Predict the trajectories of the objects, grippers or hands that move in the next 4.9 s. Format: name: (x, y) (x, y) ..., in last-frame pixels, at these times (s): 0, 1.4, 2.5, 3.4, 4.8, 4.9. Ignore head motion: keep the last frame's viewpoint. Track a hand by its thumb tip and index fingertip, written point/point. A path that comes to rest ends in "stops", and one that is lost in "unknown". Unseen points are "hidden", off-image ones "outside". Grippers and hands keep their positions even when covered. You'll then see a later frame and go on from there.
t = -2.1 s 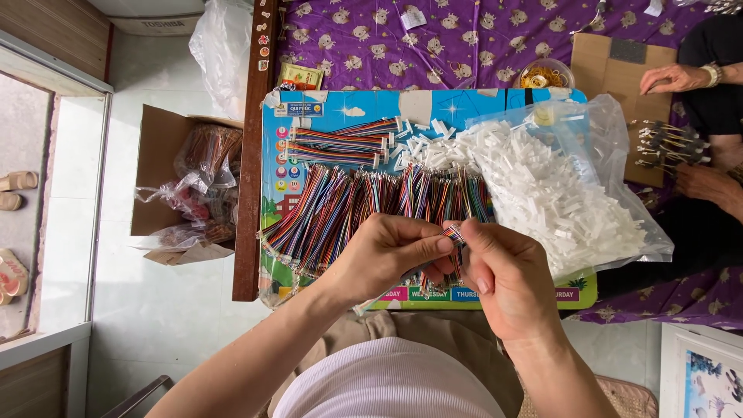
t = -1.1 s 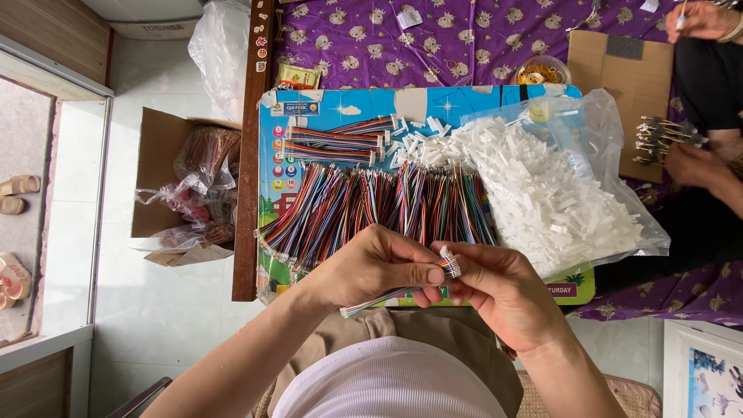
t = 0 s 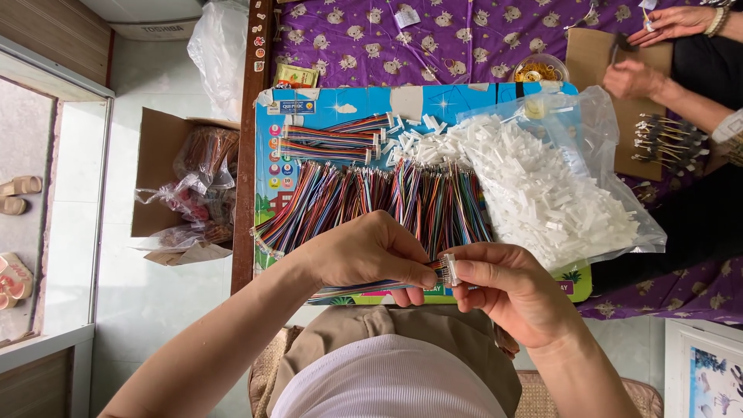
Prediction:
multicolored ribbon cable: (377, 287) (367, 281) (362, 282) (363, 275) (362, 269) (363, 268)
white plastic connector: (450, 269) (443, 277) (437, 265) stops
left hand: (433, 282)/(430, 293) (421, 285)/(421, 294) (429, 275)/(414, 287) (416, 258)/(403, 274) (420, 268)/(397, 289) (421, 271)/(397, 292)
right hand: (461, 270)/(449, 259) (449, 280)/(437, 268) (436, 269)/(433, 263) (444, 271)/(434, 259) (433, 270)/(432, 261) (433, 268)/(431, 261)

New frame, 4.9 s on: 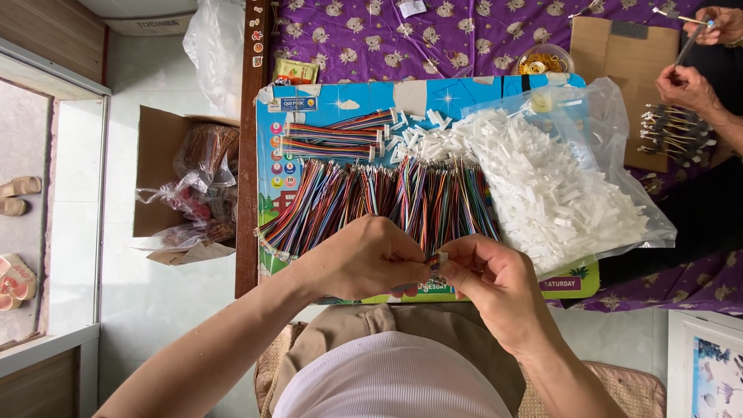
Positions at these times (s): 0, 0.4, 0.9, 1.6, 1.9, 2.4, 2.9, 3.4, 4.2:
multicolored ribbon cable: (369, 271) (365, 266) (361, 253) (367, 241) (361, 251) (324, 140) stops
handful of white plastic connectors: hidden hidden hidden hidden hidden hidden (434, 141) (441, 109) (496, 195)
white plastic connector: (442, 264) (438, 261) (439, 256) (441, 243) (436, 241) hidden hidden hidden hidden
left hand: (428, 272)/(404, 294) (426, 266)/(405, 286) (430, 256)/(409, 276) (427, 249)/(410, 261) (418, 245)/(407, 254) (356, 136)/(356, 116) (346, 181)/(350, 168) (428, 246)/(426, 245) (441, 278)/(432, 267)
right hand: (439, 267)/(438, 260) (439, 271)/(440, 260) (438, 265)/(439, 255) (442, 254)/(441, 241) (438, 248)/(437, 239) (454, 137)/(446, 123) (424, 139)/(433, 142) (434, 90)/(435, 120) (520, 143)/(499, 170)

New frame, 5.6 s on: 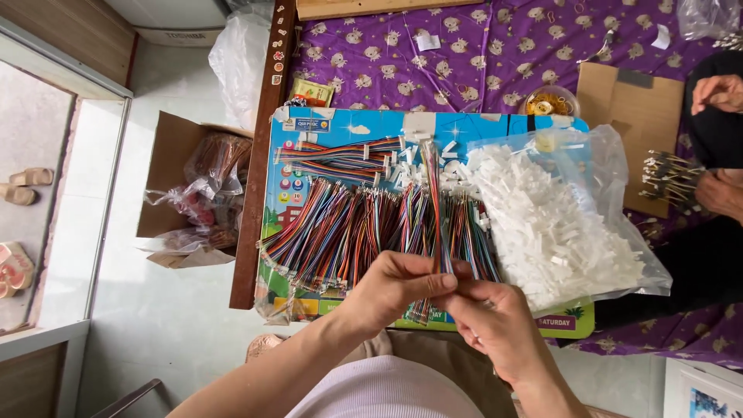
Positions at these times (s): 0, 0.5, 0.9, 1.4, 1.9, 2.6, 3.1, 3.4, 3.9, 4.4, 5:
multicolored ribbon cable: (439, 226) (420, 216) (417, 223) (416, 244) (406, 300) (398, 287) (388, 293) (392, 299) (381, 302) (373, 293) (367, 293)
handful of white plastic connectors: (478, 325) (480, 311) (479, 312) (477, 322) (495, 287) (486, 288) (478, 284) (470, 297) (481, 306) (486, 308) (483, 311)
left hand: (452, 282)/(465, 279) (432, 237)/(447, 236) (422, 214)/(434, 219) (404, 177)/(422, 180) (460, 270)/(451, 284) (450, 255)/(447, 274) (430, 273)/(438, 280) (437, 284)/(437, 299) (431, 300)/(432, 308) (426, 297)/(425, 306) (420, 300)/(418, 309)
right hand: (443, 299)/(439, 312) (437, 288)/(460, 313) (437, 300)/(449, 318) (431, 319)/(450, 348) (464, 238)/(447, 244) (459, 231)/(452, 235) (458, 261)/(451, 243) (444, 272)/(439, 252) (457, 284)/(450, 270) (456, 285)/(442, 272) (452, 289)/(438, 276)

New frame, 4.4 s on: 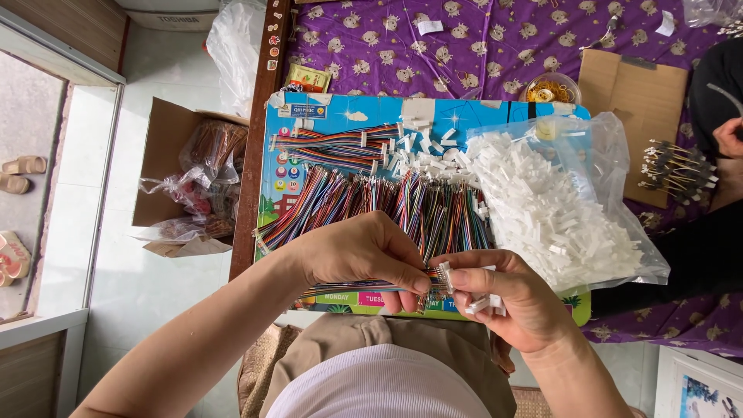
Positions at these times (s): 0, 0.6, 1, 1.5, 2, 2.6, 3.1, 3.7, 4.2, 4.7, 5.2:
multicolored ribbon cable: (371, 286) (365, 286) (364, 286) (363, 281) (362, 283) (356, 284) (353, 282) (356, 290) (359, 283) (354, 280) (351, 278)
handful of white plastic connectors: (485, 301) (482, 303) (483, 304) (480, 299) (481, 301) (473, 298) (469, 295) (468, 299) (460, 297) (457, 297) (452, 296)
white plastic connector: (446, 279) (441, 280) (444, 282) (442, 275) (440, 280) (436, 278) (432, 276) (431, 280) (429, 275) (424, 274) (423, 273)
left hand: (425, 290)/(424, 299) (419, 293)/(416, 302) (421, 293)/(417, 303) (422, 284)/(417, 291) (420, 288)/(415, 297) (414, 290)/(408, 301) (414, 288)/(409, 295) (416, 295)/(412, 302) (424, 285)/(414, 300) (416, 280)/(406, 302) (411, 275)/(391, 299)
right hand: (455, 278)/(441, 264) (451, 282)/(437, 268) (456, 280)/(444, 270) (452, 273)/(437, 262) (450, 280)/(438, 268) (442, 282)/(431, 268) (437, 279)/(429, 269) (434, 284)/(431, 278) (429, 281)/(427, 271) (424, 282)/(424, 271) (421, 284)/(423, 275)

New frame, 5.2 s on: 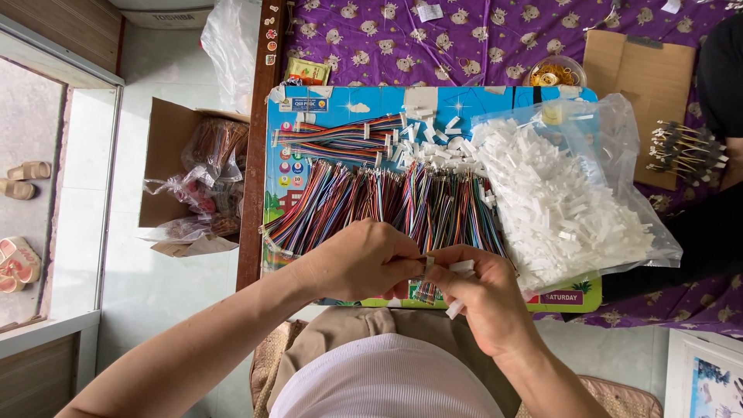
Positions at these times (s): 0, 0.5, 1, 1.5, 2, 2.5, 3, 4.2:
multicolored ribbon cable: (358, 272) (351, 268) (361, 229) (363, 235) (363, 231) (368, 229) (336, 141) (334, 140)
handful of white plastic connectors: (460, 287) (455, 286) (470, 268) (469, 267) (466, 269) (468, 277) (479, 310) (492, 331)
white plastic connector: (430, 265) (428, 261) (440, 245) (439, 244) (436, 243) (438, 246) hidden hidden
left hand: (418, 266)/(399, 292) (419, 262)/(396, 276) (431, 247)/(421, 239) (435, 246)/(432, 240) (431, 244)/(431, 239) (428, 251)/(424, 255) (385, 142)/(381, 143) (460, 260)/(484, 269)
right hand: (427, 276)/(430, 267) (427, 269)/(429, 258) (443, 249)/(440, 242) (443, 249)/(438, 239) (441, 252)/(438, 241) (445, 248)/(438, 244) (446, 288)/(474, 318) (472, 287)/(471, 299)

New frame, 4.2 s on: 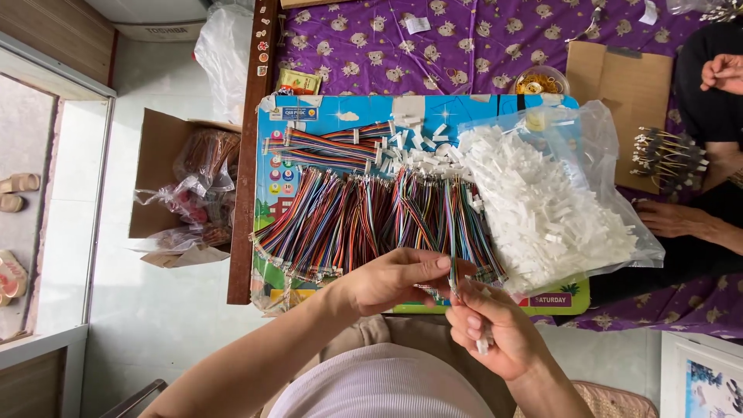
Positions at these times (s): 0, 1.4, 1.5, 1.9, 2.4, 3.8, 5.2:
multicolored ribbon cable: (453, 255) (408, 232) (409, 236) (403, 288) (391, 258) (369, 274) (363, 277)
handful of white plastic connectors: (482, 334) (467, 329) (468, 331) (488, 272) (475, 261) (472, 295) (482, 301)
left hand: (447, 264)/(472, 272) (387, 165)/(404, 170) (395, 162)/(413, 170) (452, 254)/(447, 273) (429, 235)/(433, 247) (424, 268)/(425, 280) (422, 278)/(416, 287)
right hand: (461, 290)/(460, 303) (427, 310)/(433, 335) (421, 316)/(453, 351) (454, 232)/(446, 229) (480, 214)/(436, 210) (439, 276)/(428, 250) (445, 278)/(439, 264)

